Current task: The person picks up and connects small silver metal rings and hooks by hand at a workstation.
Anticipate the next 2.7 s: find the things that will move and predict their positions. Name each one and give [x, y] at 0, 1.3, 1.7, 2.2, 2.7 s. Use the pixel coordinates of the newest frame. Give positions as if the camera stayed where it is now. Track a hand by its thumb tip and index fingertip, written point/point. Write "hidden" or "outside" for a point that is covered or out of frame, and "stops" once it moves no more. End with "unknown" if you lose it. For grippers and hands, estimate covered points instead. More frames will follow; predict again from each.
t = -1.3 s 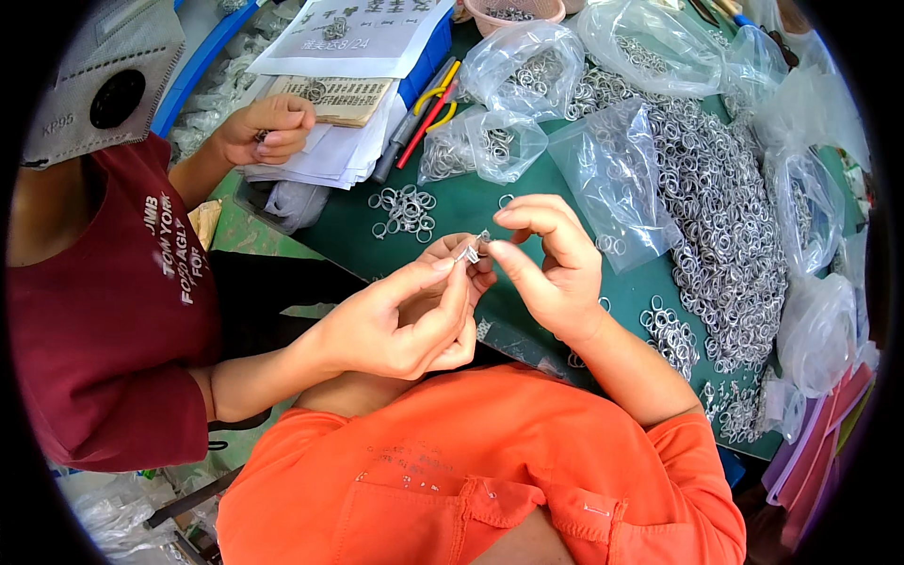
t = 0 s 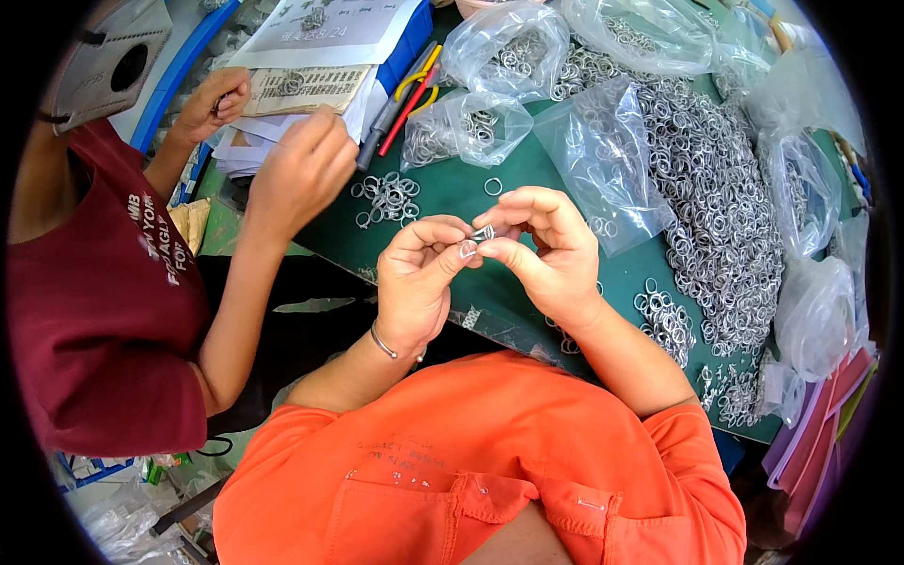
small silver ring: [469, 249] [469, 242] [470, 244] [466, 245] [421, 230]
small silver hook piece: [483, 233] [476, 221] [477, 220] [422, 138] [367, 147]
left hand: [463, 249]/[457, 236] [469, 248]/[460, 237] [471, 248]/[465, 239] [467, 245]/[463, 236] [425, 229]/[423, 219]
right hand: [485, 246]/[501, 198] [489, 229]/[496, 202] [483, 232]/[489, 204] [429, 135]/[423, 124] [372, 137]/[371, 129]

